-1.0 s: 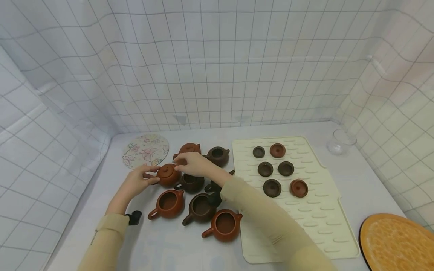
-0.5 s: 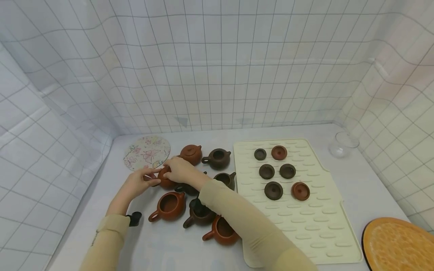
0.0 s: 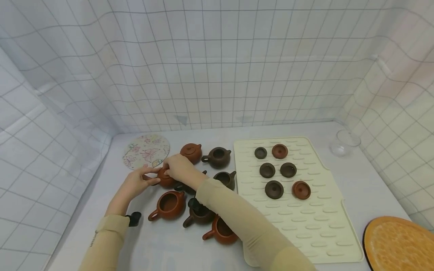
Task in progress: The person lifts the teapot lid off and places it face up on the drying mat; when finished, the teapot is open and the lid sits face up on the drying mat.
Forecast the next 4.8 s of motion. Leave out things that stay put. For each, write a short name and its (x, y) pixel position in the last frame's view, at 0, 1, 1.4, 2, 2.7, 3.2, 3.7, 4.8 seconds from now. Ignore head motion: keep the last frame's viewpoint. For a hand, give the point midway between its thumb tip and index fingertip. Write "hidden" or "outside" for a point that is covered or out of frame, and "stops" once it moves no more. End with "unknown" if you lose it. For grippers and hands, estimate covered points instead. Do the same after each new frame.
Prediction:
small red-brown clay teapot lid: (167, 172) (198, 152) (259, 143) (302, 143) (299, 151) stops
left hand: (154, 175) (154, 176) (155, 175) (155, 176) (155, 176) (155, 176) (156, 164) (176, 151)
right hand: (158, 170) (195, 149) (253, 138) (297, 138) (294, 146) (296, 141) (250, 140) (180, 146)

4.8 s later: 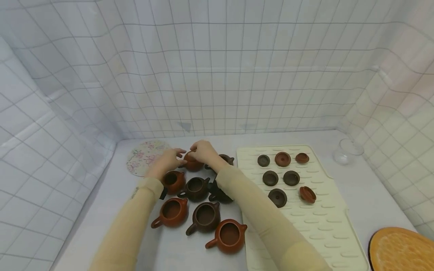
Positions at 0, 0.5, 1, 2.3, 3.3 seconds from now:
red-brown clay teapot lid: (192, 156) (193, 156) (192, 153) (291, 147) hidden
right hand: (183, 152) (185, 154) (186, 153) (285, 145) unknown

